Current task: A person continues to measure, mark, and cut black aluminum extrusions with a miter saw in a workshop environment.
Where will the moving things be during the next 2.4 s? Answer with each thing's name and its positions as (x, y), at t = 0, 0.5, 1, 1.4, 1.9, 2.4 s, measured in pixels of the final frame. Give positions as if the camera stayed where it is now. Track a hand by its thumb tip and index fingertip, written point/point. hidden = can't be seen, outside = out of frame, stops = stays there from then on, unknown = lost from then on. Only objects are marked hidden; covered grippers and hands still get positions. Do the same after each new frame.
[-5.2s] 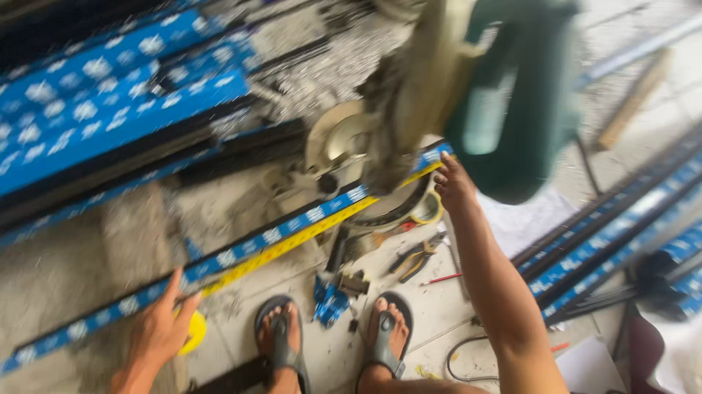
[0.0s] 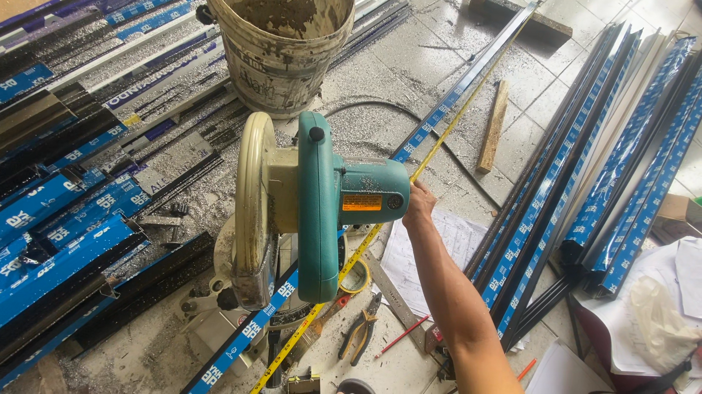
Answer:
yellow tape measure: (365, 243) (364, 245) (292, 317) (249, 356) (229, 379) (223, 389)
long black aluminum extrusion with blue film: (408, 148) (408, 149) (297, 279) (238, 349) (212, 379) (209, 382)
red pencil: (401, 336) (401, 336) (401, 336) (401, 336) (396, 347) (371, 334)
right hand: (407, 186)/(414, 182) (405, 185)/(413, 183) (403, 185)/(391, 179) (373, 260)/(373, 251) (400, 358)/(391, 345) (373, 348)/(368, 347)

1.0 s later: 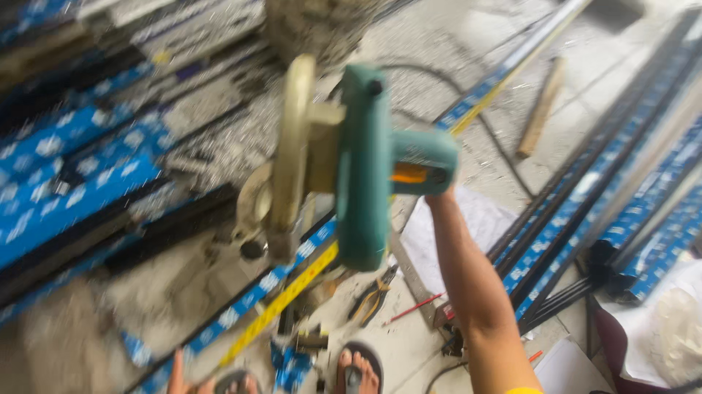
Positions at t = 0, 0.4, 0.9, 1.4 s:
yellow tape measure: (313, 270) (267, 299) (247, 317) (241, 325)
long black aluminum extrusion with blue film: (320, 234) (258, 291) (231, 314) (228, 316)
red pencil: (415, 308) (415, 308) (406, 315) (385, 300)
left hand: (208, 377)/(180, 352) (204, 375)/(186, 352) (202, 367)/(190, 346) (196, 366)/(191, 348)
right hand: (449, 156)/(437, 147) (402, 229)/(402, 220) (410, 328)/(403, 314) (387, 314)/(381, 311)

